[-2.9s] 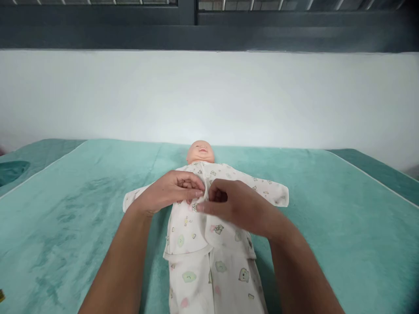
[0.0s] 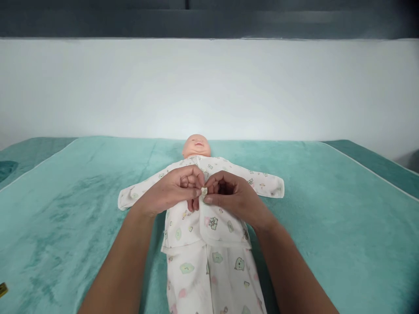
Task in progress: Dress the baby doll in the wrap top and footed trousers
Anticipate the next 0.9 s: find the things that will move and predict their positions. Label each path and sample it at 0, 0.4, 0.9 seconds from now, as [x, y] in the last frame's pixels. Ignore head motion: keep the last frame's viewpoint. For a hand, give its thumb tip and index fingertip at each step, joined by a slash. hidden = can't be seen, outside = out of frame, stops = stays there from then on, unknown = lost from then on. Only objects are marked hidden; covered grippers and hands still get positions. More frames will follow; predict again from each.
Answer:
left hand: [204, 191]/[203, 189] [205, 190]/[204, 189] [208, 187]/[205, 198]
right hand: [204, 198]/[208, 192] [208, 190]/[210, 191] [214, 180]/[215, 187]

